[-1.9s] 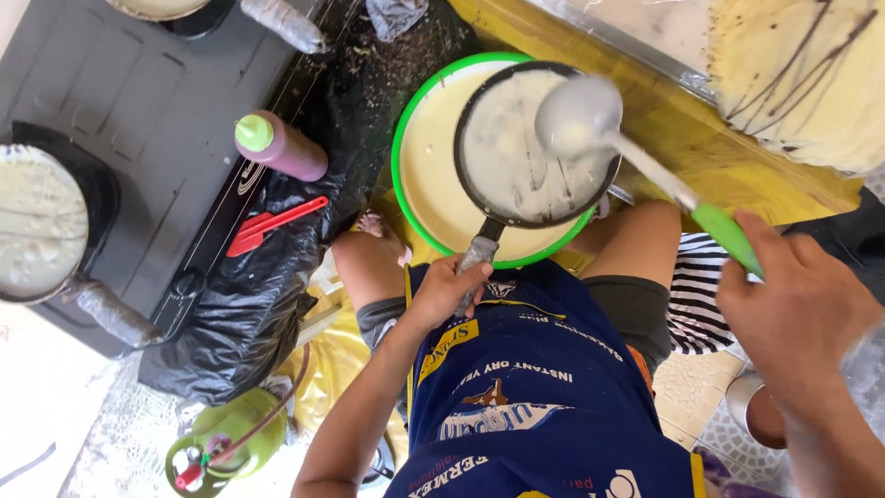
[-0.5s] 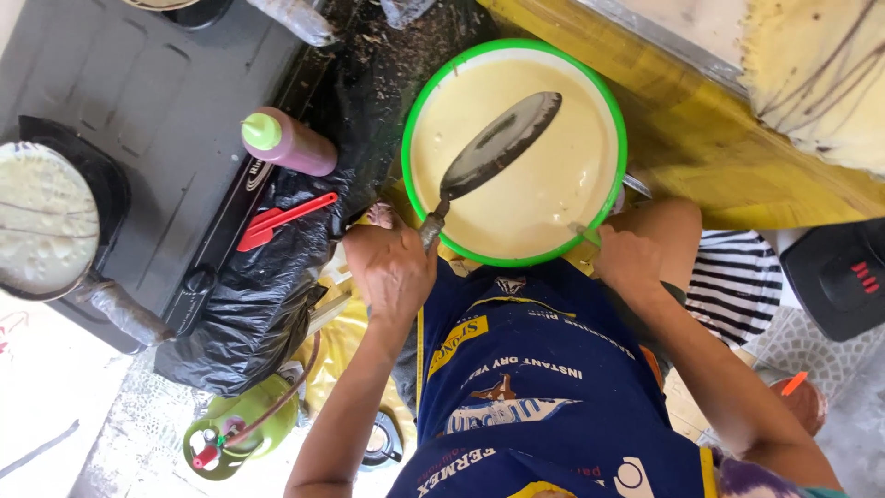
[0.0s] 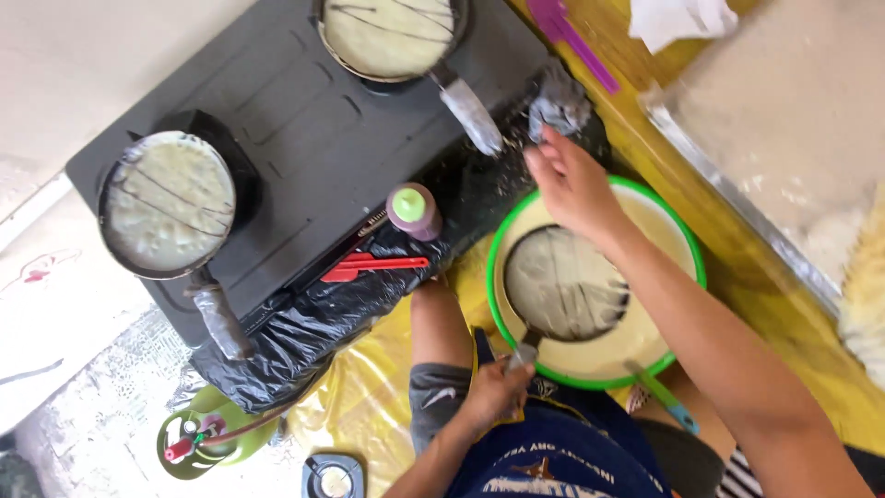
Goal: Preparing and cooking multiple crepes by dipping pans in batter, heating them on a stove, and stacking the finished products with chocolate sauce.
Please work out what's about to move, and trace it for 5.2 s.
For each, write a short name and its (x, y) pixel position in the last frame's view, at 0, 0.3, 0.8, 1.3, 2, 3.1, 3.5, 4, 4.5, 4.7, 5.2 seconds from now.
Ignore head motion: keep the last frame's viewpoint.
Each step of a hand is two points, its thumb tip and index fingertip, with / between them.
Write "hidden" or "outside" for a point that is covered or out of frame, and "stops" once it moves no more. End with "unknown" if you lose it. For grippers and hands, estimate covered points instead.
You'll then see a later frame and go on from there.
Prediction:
small black frying pan with taped handle: (567, 282) (550, 190) (403, 4) (387, 43) stops
small black frying pan with taped handle: (387, 28) outside (743, 104) outside outside (386, 291) (559, 322) (551, 311) (200, 303) (289, 278) (559, 292)
ladle with green handle: (657, 390) (657, 390) (657, 390) (657, 390) (657, 390) (657, 390) (657, 390) (657, 390) (658, 372) (659, 366) (660, 350)
chocolate sauce squeeze bottle with green cap: (415, 213) (415, 213) (415, 213) (415, 213) (415, 213) (493, 233) (631, 303) (699, 352) (426, 201) stops
left hand: (531, 367)/(526, 380) (524, 294)/(521, 318) (449, 89)/(459, 113) (437, 138)/(488, 144) (570, 319)/(584, 316) (405, 411)/(405, 435) (516, 410)/(509, 419) (512, 408)/(499, 422) (331, 466)/(341, 453) (378, 463)/(381, 463) (507, 377)/(484, 398)
right hand: (530, 154)/(543, 129) (449, 81)/(441, 103) (802, 297)/(749, 259) outside outside (470, 253)/(511, 192) (612, 338)/(639, 281) (648, 364)/(685, 317) (407, 235)/(434, 179) (440, 252)/(465, 192) (677, 367)/(679, 366)

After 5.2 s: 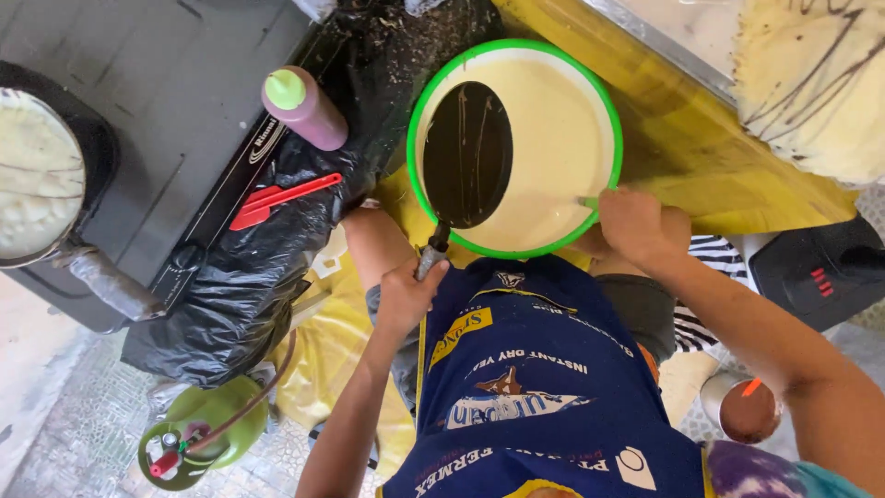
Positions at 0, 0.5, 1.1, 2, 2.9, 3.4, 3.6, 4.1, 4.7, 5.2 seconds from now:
small black frying pan with taped handle: (467, 155) (472, 122) (483, 108) (511, 84) (577, 137) (525, 132) (512, 120) (511, 94) (545, 121) (542, 136)
ladle with green handle: (592, 203) (653, 147) (594, 125) (580, 148) (641, 135) (639, 155) (636, 168) (631, 167) (600, 214) (585, 234)
left hand: (446, 261)/(431, 290) (436, 229)/(399, 249) (441, 190)/(443, 223) (488, 218)/(498, 241) (514, 252)/(506, 271) (484, 239)/(467, 261) (464, 234)/(435, 244) (456, 225)/(423, 235) (462, 225)/(436, 243) (468, 231)/(445, 242)
right hand: (611, 216)/(613, 213) (722, 169)/(735, 170) (682, 178)/(674, 147) (676, 210)/(671, 175) (718, 205)/(726, 173) (705, 226)/(715, 195) (684, 232)/(685, 201) (673, 243)/(682, 210) (639, 258)/(634, 243) (597, 253)/(597, 231)

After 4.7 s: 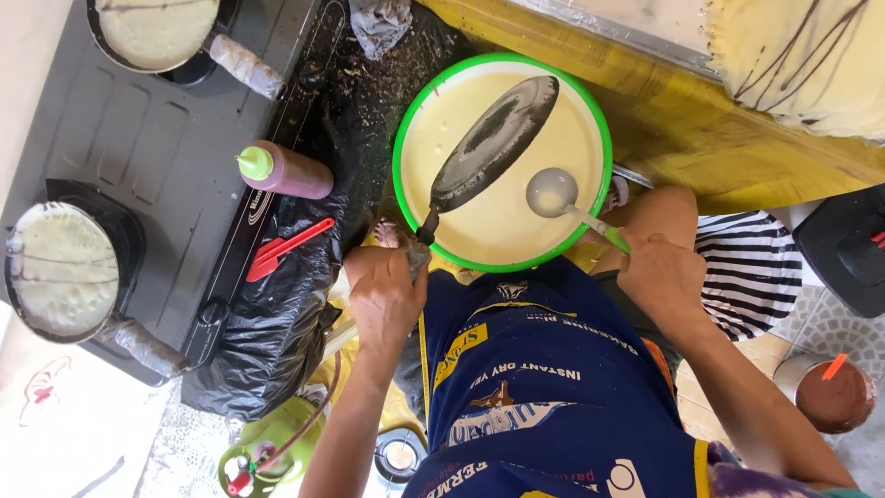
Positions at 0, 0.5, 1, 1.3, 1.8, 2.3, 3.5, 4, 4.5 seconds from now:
small black frying pan with taped handle: (495, 142) (503, 154) (516, 164) (540, 130) (93, 242) (85, 270) stops
small black frying pan with taped handle: (62, 271) (62, 271) (62, 271) (64, 274) outside (444, 126) outside outside (278, 167)
ladle with green handle: (584, 217) (573, 238) (583, 248) stops
left hand: (426, 257)/(403, 277) (443, 257)/(422, 270) (480, 251)/(490, 261) (424, 251)/(432, 257) (175, 316)/(197, 324) (106, 375)/(137, 324) (366, 299)/(396, 304) (457, 271)/(462, 249) (441, 303)/(367, 257)
right hand: (628, 258)/(623, 242) (585, 258)/(586, 233) (377, 305)/(368, 291) (116, 344)/(164, 342) (132, 317)/(127, 310) (564, 255)/(525, 237) outside (724, 53)/(710, 102) (734, 34)/(744, 16)

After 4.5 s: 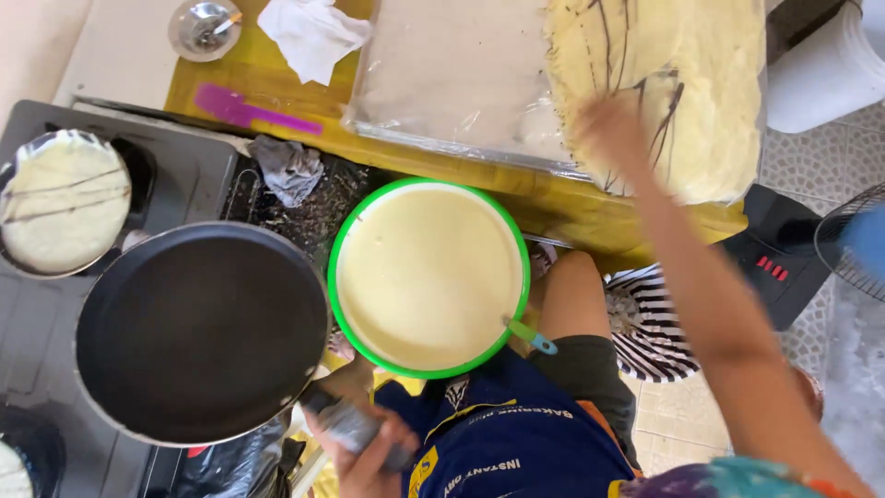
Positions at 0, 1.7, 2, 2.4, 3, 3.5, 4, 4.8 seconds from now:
small black frying pan with taped handle: (203, 333) (288, 301) (235, 318) outside (371, 352) (348, 343) outside (269, 303)
ladle with green handle: (527, 333) (527, 333) (527, 333) (527, 333) (527, 333) (527, 333) (520, 325) (511, 313)
chocolate sauce squeeze bottle with green cap: (203, 338) (203, 338) (198, 339) (191, 341) (375, 325) (457, 342) (209, 337) (217, 332)
left hand: (395, 430)/(312, 399) (410, 425)/(399, 417) (379, 449)/(371, 439) outside (406, 439)/(418, 461) (390, 441)/(404, 460) outside (325, 436)/(309, 446)
right hand: (587, 132)/(590, 118) (683, 34)/(685, 16) unknown

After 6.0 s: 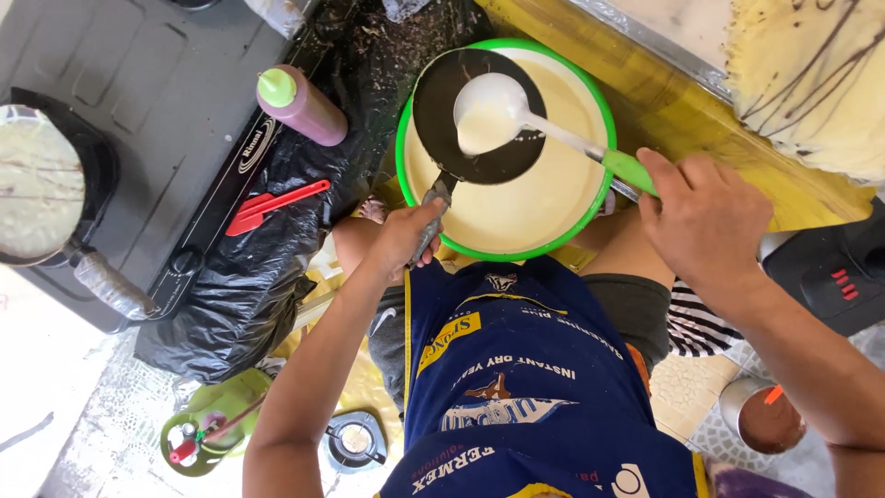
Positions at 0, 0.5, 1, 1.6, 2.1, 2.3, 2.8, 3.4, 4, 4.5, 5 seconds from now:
small black frying pan with taped handle: (478, 116) (443, 116) (483, 70) (546, 157) (576, 141) (575, 147) (482, 129) (510, 126) (473, 126) (436, 56) outside
ladle with green handle: (567, 138) (542, 61) (553, 138) (599, 144) (685, 106) (660, 123) (619, 164) (594, 219) (593, 234) stops
left hand: (439, 199)/(439, 230) (422, 224)/(438, 246) (465, 211)/(479, 237) (493, 232)/(480, 259) (509, 267)/(504, 284) (507, 268)/(500, 288) (428, 244)/(405, 252) (422, 231)/(393, 243) (439, 236)/(426, 245) (432, 174)/(441, 198) outside
right hand: (655, 183)/(645, 153) (643, 134)/(633, 97) (682, 200)/(658, 174) (666, 203)/(674, 170) (776, 200)/(765, 167) (768, 206)/(753, 167) (678, 219)/(678, 185) (613, 237)/(613, 239) (567, 147)/(567, 127) outside (664, 31)/(622, 69)

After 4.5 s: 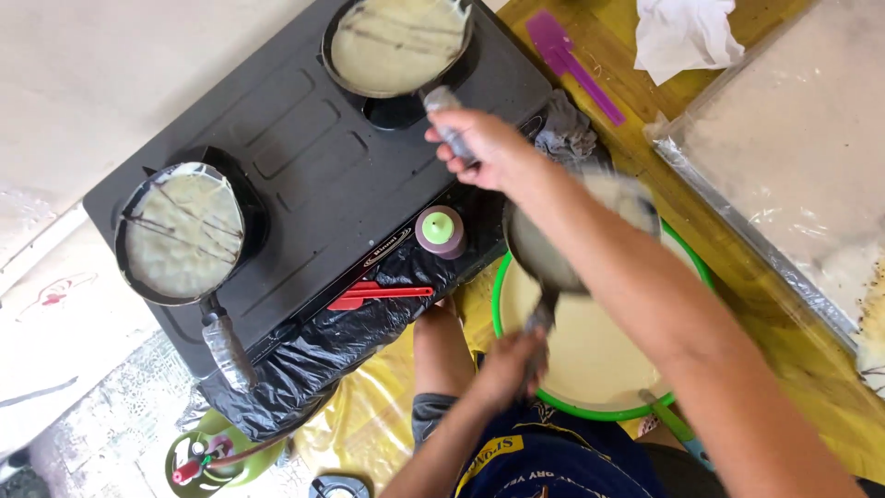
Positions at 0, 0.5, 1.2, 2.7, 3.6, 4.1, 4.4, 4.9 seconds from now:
small black frying pan with taped handle: (398, 39) (764, 124) outside (407, 351) (559, 354) (239, 326) (442, 306) (554, 328)
small black frying pan with taped handle: (578, 230) (394, 52) (397, 87) (397, 87) (397, 87) (397, 87) hidden hidden
ladle with green handle: (669, 421) (669, 421) (669, 421) (669, 421) (669, 421) (681, 400) (688, 388) (700, 368)
chocolate sauce squeeze bottle with green cap: (441, 231) (441, 231) (441, 231) (495, 262) (708, 408) (440, 221) (436, 211) (436, 211)
left hand: (541, 330)/(542, 354) (452, 126)/(469, 144) (554, 314)/(577, 336) (423, 472)/(419, 489) (518, 458)/(502, 470) (362, 471)/(357, 467) (437, 456)/(425, 463) (502, 414)/(482, 434)
right hand: (433, 123)/(432, 142) (826, 310)/(766, 315) outside (461, 287)/(502, 236) (654, 430)/(680, 363) (423, 264)/(448, 208) (560, 344)/(574, 323) (725, 391)/(724, 390)

